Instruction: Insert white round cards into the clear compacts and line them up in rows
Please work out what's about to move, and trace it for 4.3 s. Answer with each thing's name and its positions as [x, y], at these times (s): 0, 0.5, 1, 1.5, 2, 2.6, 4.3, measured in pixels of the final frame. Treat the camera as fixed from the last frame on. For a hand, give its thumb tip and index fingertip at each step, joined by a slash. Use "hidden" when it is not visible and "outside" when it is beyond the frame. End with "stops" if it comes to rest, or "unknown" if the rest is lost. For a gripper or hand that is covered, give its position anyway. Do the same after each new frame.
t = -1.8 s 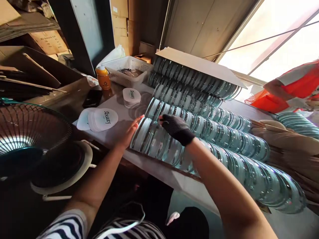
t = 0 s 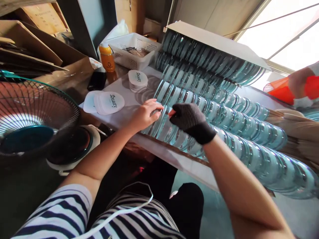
left hand: [159, 112]/[164, 109] [172, 119]/[180, 112] [179, 125]/[186, 117] [178, 125]/[185, 117] [195, 136]/[202, 126] [191, 135]/[199, 126] [222, 158]/[231, 142]
right hand: [170, 117]/[168, 117] [191, 122]/[188, 119] [185, 113]/[179, 111] [176, 157]/[168, 155] [199, 119]/[191, 116] [188, 166]/[181, 160] [226, 133]/[217, 127]

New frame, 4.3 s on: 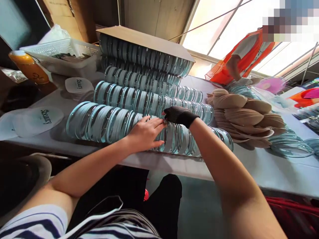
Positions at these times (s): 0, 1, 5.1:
left hand: [163, 140]/[167, 124] [169, 140]/[175, 126] [183, 147]/[182, 131]
right hand: [168, 117]/[163, 115] [181, 141]/[176, 138] [186, 156]/[184, 152]

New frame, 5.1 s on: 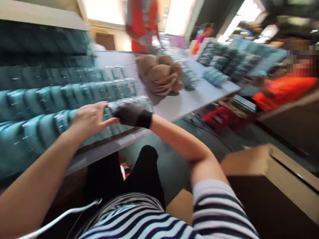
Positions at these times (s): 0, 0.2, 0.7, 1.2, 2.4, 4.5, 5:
left hand: [112, 121]/[105, 108] [110, 118]/[104, 105] [128, 113]/[123, 99] [129, 115]/[121, 102] [137, 110]/[132, 97] outside outside
right hand: [117, 126]/[118, 125] [121, 136]/[121, 137] [128, 96]/[123, 93] [125, 100]/[119, 100] [137, 95]/[133, 93] unknown

